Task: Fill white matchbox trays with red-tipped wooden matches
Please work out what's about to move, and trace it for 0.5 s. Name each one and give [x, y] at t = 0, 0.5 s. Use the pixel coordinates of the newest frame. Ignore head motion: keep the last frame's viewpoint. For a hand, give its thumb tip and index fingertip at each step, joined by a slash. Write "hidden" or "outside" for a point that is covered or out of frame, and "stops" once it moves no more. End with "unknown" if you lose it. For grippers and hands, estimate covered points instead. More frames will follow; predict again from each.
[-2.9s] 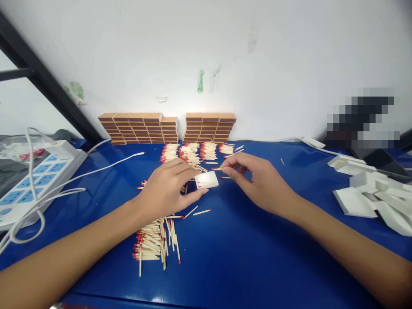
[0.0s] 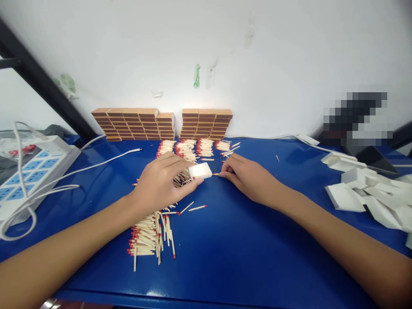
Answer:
white matchbox tray: [200, 172] [202, 187]
left hand: [201, 180]/[197, 167] [206, 197]/[204, 183]
right hand: [221, 173]/[225, 175] [208, 189]/[210, 189]

